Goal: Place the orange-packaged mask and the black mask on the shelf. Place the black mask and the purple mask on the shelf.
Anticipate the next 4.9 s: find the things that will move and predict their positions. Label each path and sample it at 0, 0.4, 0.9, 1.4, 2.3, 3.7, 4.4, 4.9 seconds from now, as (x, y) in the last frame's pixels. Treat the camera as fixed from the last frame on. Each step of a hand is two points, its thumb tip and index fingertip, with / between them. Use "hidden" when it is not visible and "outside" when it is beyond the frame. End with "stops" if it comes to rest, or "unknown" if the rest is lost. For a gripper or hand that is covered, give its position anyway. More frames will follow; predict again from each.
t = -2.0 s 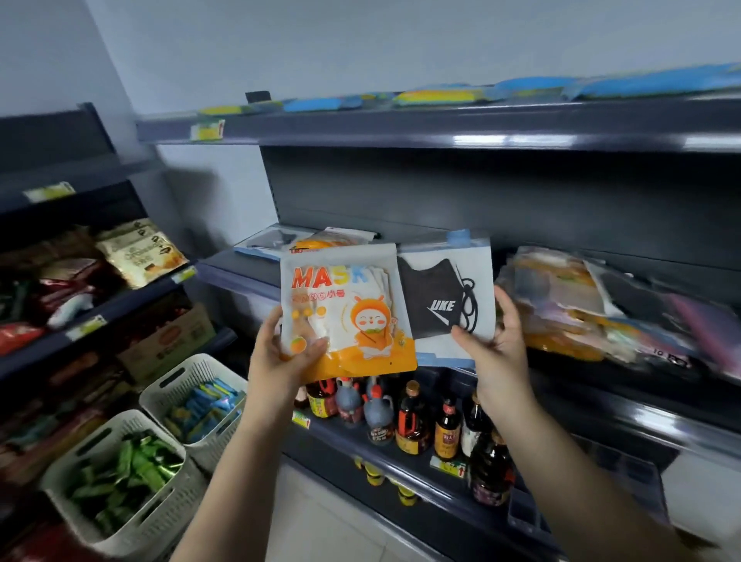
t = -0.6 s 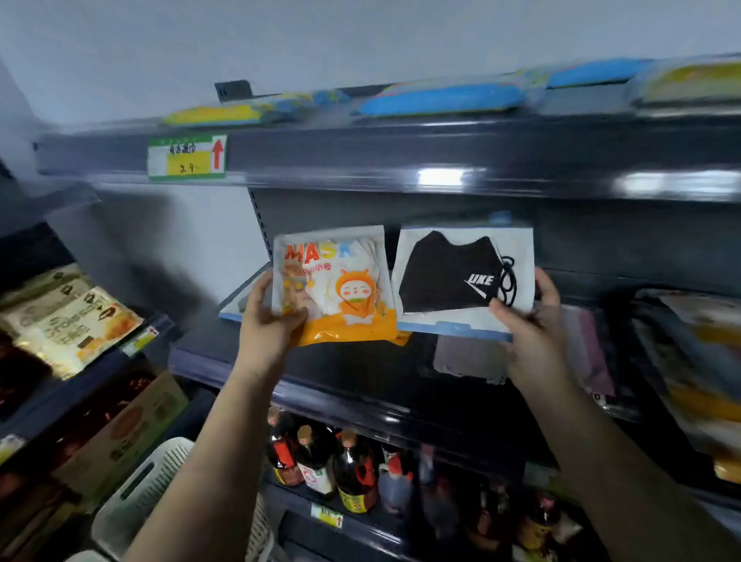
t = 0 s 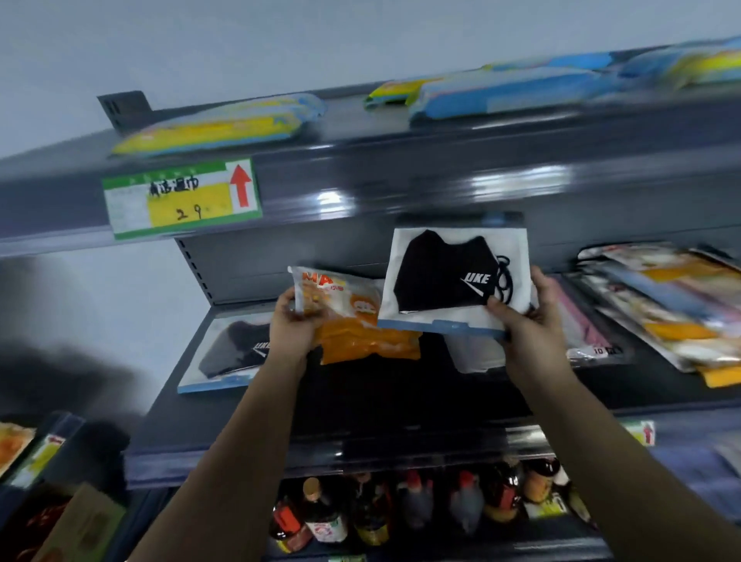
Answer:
orange cartoon mask pack: (342, 300) (349, 308) (360, 306) (371, 305) stops
black mask pack: (454, 276) (436, 286) (335, 302) (245, 327) (232, 345) stops
left hand: (329, 319)/(312, 294) (330, 298)/(314, 297) (289, 344)/(276, 325) (204, 362)/(187, 340) (334, 329)/(329, 287) outside outside outside
right hand: (486, 301)/(515, 264) (464, 308)/(489, 272) (360, 325)/(381, 280) (267, 361)/(286, 319) (376, 349)/(385, 307) outside outside outside

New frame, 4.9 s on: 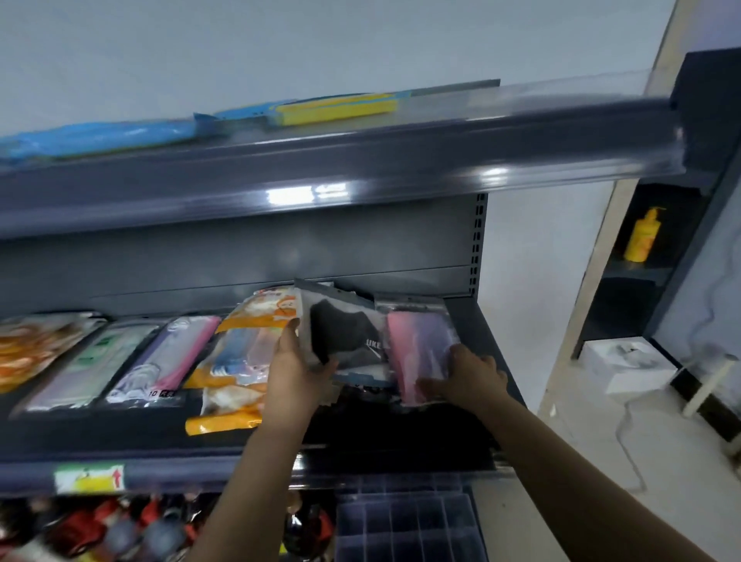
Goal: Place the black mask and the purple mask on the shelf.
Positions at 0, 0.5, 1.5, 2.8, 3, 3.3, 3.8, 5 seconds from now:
black mask pack: (344, 335) (382, 342) outside outside outside outside outside outside
pink-purple mask pack: (420, 351) (478, 364) (171, 390) (158, 349) (172, 347) (150, 357) stops
left hand: (337, 360)/(301, 319) (363, 384)/(338, 343) outside outside outside outside outside outside
right hand: (416, 384)/(445, 360) (492, 387)/(523, 341) (167, 428)/(210, 363) (130, 364)/(155, 332) (145, 356)/(174, 318) (75, 352)/(109, 324) outside outside

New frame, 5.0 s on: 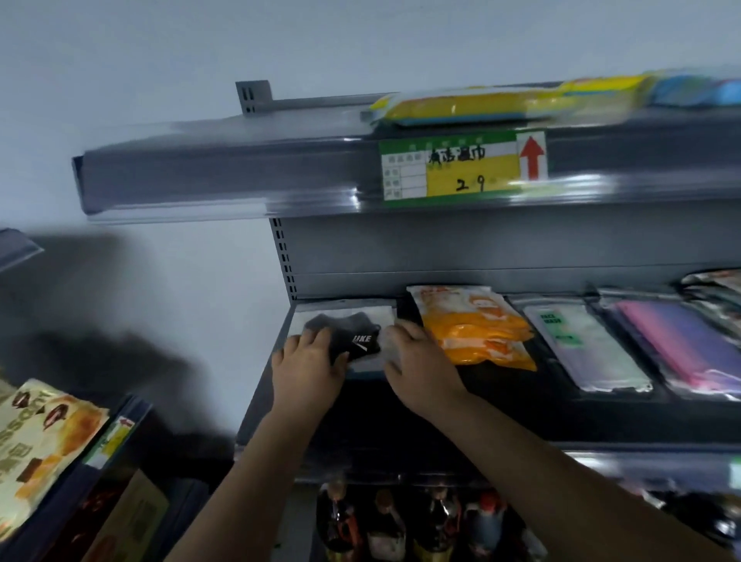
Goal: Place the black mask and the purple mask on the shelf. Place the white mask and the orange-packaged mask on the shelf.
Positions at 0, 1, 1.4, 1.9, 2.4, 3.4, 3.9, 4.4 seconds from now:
black mask pack: (344, 336) (391, 337) stops
left hand: (343, 349)/(325, 333) outside outside outside outside outside outside outside
right hand: (385, 357)/(382, 326) outside outside outside outside outside outside outside

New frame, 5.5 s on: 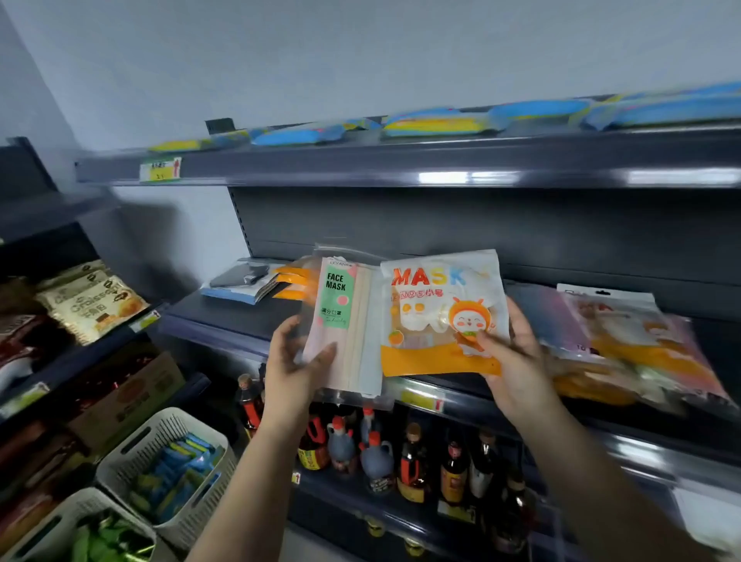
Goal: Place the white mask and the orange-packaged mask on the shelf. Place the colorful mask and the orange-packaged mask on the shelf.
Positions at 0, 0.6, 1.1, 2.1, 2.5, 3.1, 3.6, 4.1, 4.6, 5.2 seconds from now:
white face mask pack with green label: (345, 323) (350, 293) (373, 296) (374, 303) stops
orange cartoon mask pack: (443, 314) (438, 282) (431, 266) (338, 268) (334, 259) (333, 274) (318, 270) stops
orange mask pack with white hang tab: (625, 328) (625, 328) (625, 328) (625, 328) (625, 328) (625, 328) (625, 328) (625, 328) (614, 328) (612, 338)
left hand: (332, 345)/(306, 321) (323, 305)/(314, 283) (351, 298)/(341, 281) (295, 263)/(290, 253) (290, 251)/(289, 243) (299, 256)/(301, 244) (395, 291)/(402, 269) (522, 347)/(524, 318) (563, 334)/(551, 313) (567, 329)/(529, 303)
right hand: (473, 334)/(488, 292) (442, 293)/(464, 264) (437, 274)/(456, 248) (332, 270)/(348, 248) (317, 262)/(332, 250) (333, 274)/(348, 260) (415, 304)/(430, 276) (563, 373)/(585, 334) (625, 356)/(645, 334) (627, 339)/(674, 337)

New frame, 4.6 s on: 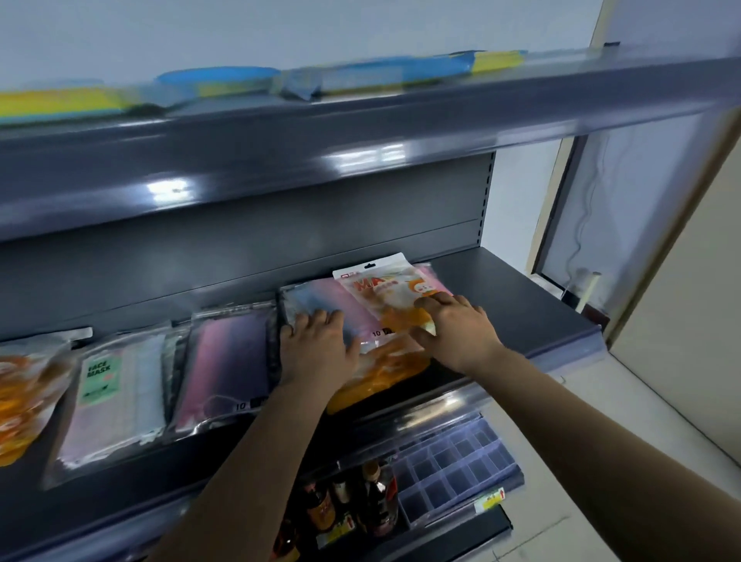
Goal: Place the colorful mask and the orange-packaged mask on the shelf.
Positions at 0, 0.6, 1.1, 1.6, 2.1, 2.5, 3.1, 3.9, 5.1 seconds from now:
blue-pink mask pack: (333, 308) (337, 314) (342, 327) (351, 350) (286, 397) outside outside outside outside
orange mask pack with white hang tab: (388, 293) (389, 299) (392, 313) (393, 311) (343, 315) (214, 372) (49, 429) (30, 343) outside
left hand: (357, 329)/(338, 310) (358, 318)/(314, 304) (371, 338)/(308, 332) (373, 370)/(320, 347) (301, 437)/(249, 420) outside unknown
right hand: (411, 326)/(415, 297) (403, 305)/(428, 285) (430, 322)/(435, 287) (445, 327)/(441, 292) (407, 325)/(404, 285) (253, 412)/(268, 352) outside/(44, 446) outside outside

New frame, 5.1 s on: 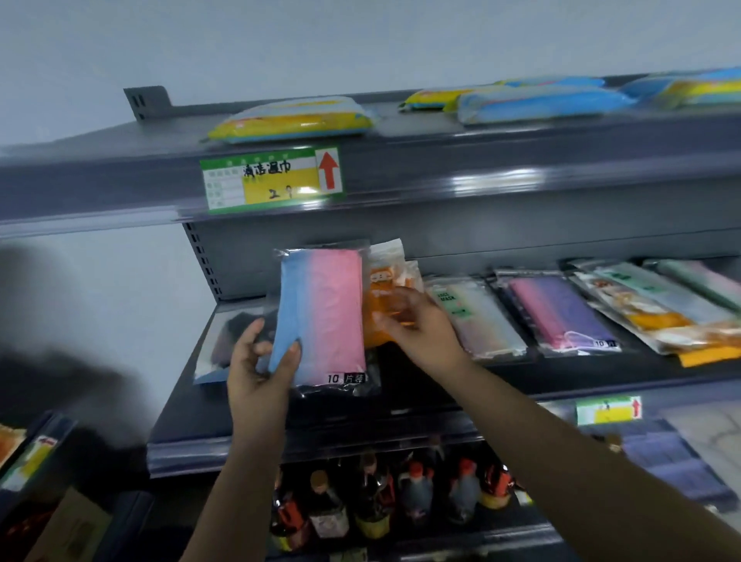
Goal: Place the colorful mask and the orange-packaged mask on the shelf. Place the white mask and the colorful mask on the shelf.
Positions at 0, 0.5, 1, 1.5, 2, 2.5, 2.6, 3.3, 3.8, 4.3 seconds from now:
blue-pink mask pack: (321, 317) (470, 297) (551, 297) (554, 309) (546, 310) stops
orange mask pack with white hang tab: (386, 284) (365, 282) stops
white face mask pack with green label: (654, 292) (654, 292) (654, 292) (654, 292) (654, 292) (662, 290) (661, 289) (682, 296) (716, 299) outside
green-pink mask pack: (706, 282) (706, 282) (706, 282) (706, 282) (706, 282) (705, 287) (704, 289) (686, 305) (707, 299) (724, 289)
left hand: (292, 345)/(265, 318) (461, 322)/(437, 285) (547, 323)/(517, 295) (575, 306)/(534, 297) (651, 295)/(628, 277) (698, 301)/(634, 284) (702, 303)/(630, 281) (706, 313)/(655, 286) (730, 325)/(716, 291) outside/(740, 275)
right hand: (371, 314)/(381, 290) (504, 319)/(514, 285) (589, 312)/(591, 294) (609, 311)/(601, 287) (687, 301)/(685, 276) (740, 300)/(737, 284) (739, 301)/outside (734, 311)/(732, 302) outside/(731, 299) outside

